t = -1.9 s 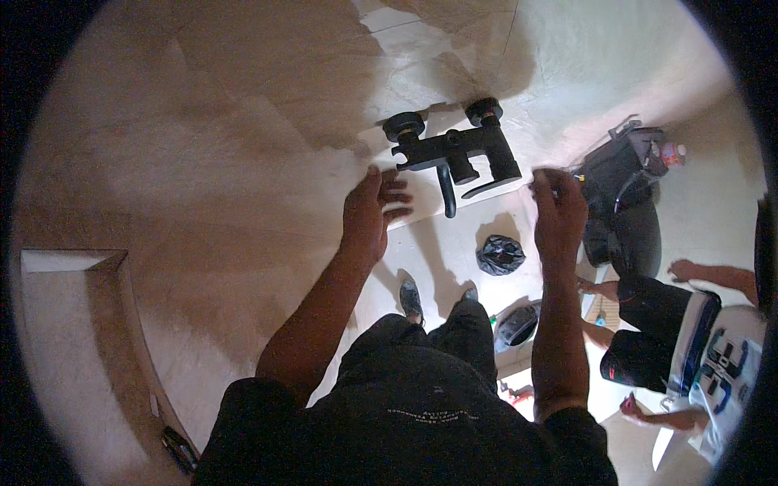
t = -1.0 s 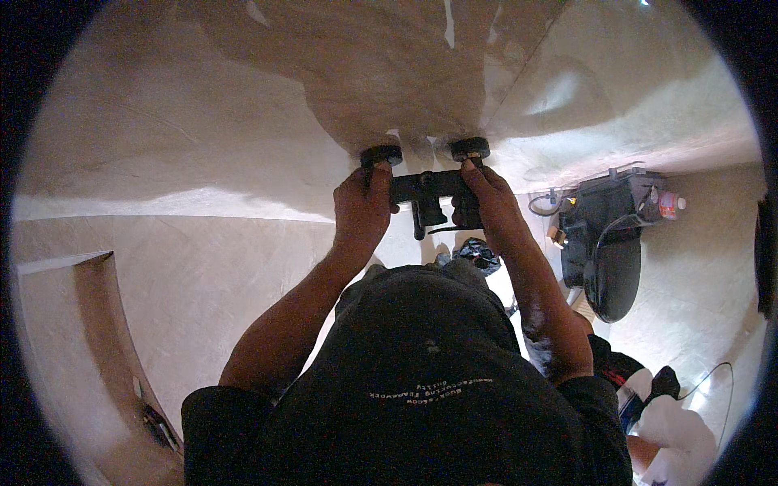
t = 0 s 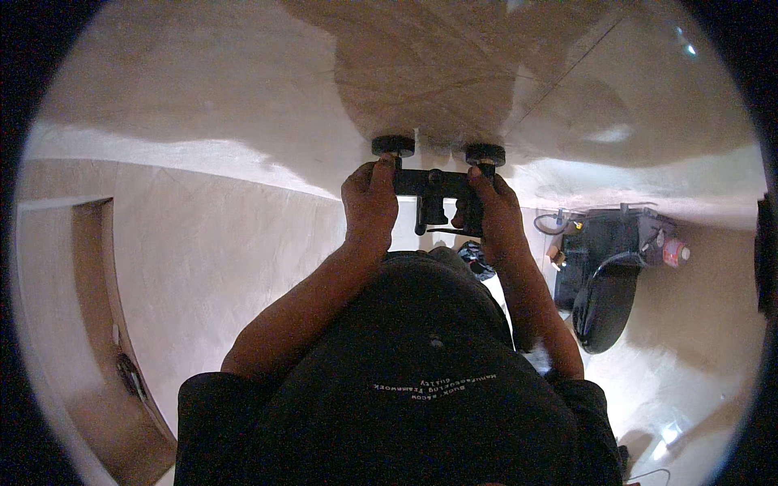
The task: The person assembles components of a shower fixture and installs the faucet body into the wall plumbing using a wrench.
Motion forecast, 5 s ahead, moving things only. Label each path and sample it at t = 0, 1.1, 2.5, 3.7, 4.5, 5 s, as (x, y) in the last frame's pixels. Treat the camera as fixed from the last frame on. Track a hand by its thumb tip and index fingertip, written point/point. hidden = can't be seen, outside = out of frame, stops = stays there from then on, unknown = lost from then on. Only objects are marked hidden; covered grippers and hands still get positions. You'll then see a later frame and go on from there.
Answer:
left hand: (385, 159)/(393, 183) (383, 155)/(395, 160) (390, 158)/(399, 165) (390, 155)/(401, 160) stops

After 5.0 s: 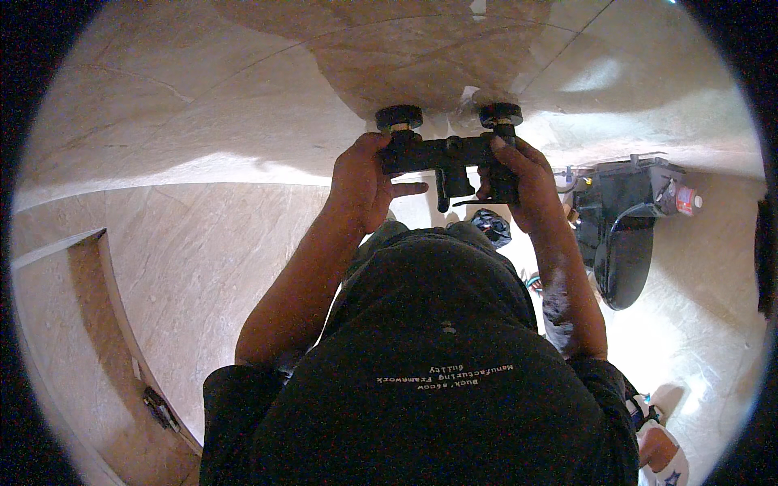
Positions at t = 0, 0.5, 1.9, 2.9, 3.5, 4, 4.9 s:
black shower faucet body: (451, 154) (451, 155) (453, 178) (469, 230) (466, 241) (479, 229) (477, 229)
left hand: (389, 130)/(409, 133) (393, 133)/(407, 137) (401, 154)/(414, 150) (429, 200)/(435, 205) (442, 226)/(441, 227) (470, 214)/(463, 217) (466, 207)/(463, 208)
right hand: (495, 142)/(488, 144) (495, 142)/(486, 144) (498, 177)/(485, 162) (470, 253)/(481, 237) (469, 247)/(469, 245) (476, 233)/(472, 233) (450, 295)/(445, 296)

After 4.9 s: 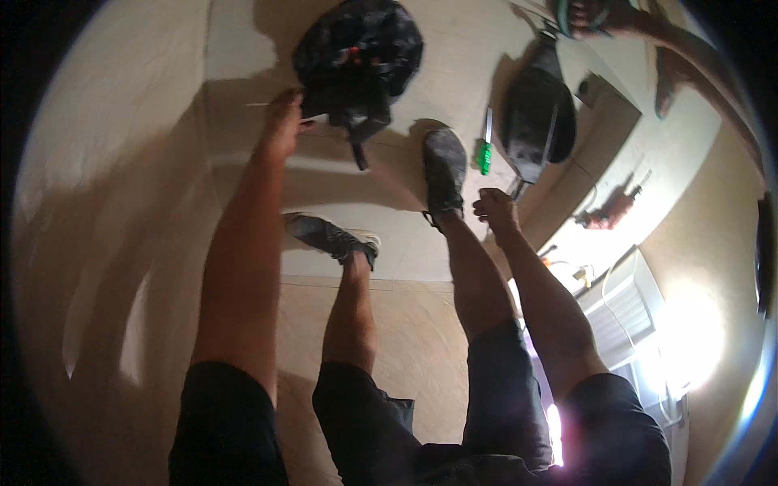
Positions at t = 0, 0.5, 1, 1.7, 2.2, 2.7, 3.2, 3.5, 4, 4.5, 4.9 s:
open-ended metal wrench: hidden (543, 255) (543, 255) (546, 257) (543, 271) (512, 463) hidden hidden hidden hidden hidden
left hand: (300, 90)/(306, 88) (291, 82)/(296, 79) (243, 106)/(250, 113) (347, 391)/(339, 381) (353, 378)/(343, 373) outside unknown
right hand: (481, 190)/(477, 192) (481, 210)/(477, 210) (492, 241)/(488, 245) (536, 252)/(536, 258) (534, 268)/(545, 260) (506, 409)/(511, 386) unknown

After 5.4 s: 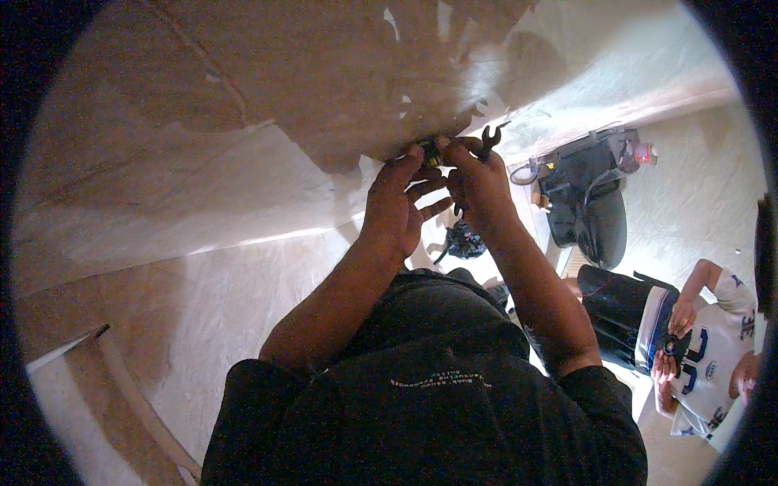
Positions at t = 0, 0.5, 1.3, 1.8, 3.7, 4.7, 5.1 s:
round black flange cover: (429, 149) (426, 152) (372, 191) (360, 224) (343, 198) hidden hidden
open-ended metal wrench: (483, 154) (481, 145) (412, 191) (480, 214) (416, 150) stops
brass threaded pipe fitting: (432, 160) (432, 160) (432, 160) (432, 160) (432, 160) (451, 126) (451, 126)
left hand: (412, 151)/(423, 154) (421, 156)/(433, 156) (406, 221)/(410, 203) (417, 235)/(412, 218) (398, 162)/(394, 159) (435, 141)/(430, 131) (431, 145)/(425, 134)
right hand: (445, 143)/(439, 148) (450, 144)/(446, 140) (392, 222)/(413, 201) (477, 232)/(479, 202) (417, 156)/(402, 156) (408, 159)/(402, 153) (407, 165)/(403, 155)

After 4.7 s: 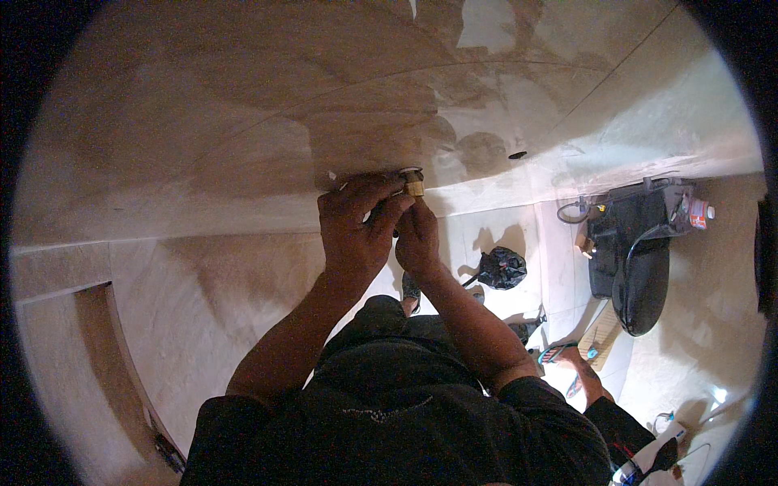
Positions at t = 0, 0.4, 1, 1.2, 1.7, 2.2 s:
right hand: (397, 205)/(393, 195) (395, 211)/(394, 198) (392, 211)/(392, 204) (391, 213)/(392, 208) (397, 210)/(390, 212) (397, 209)/(402, 214)

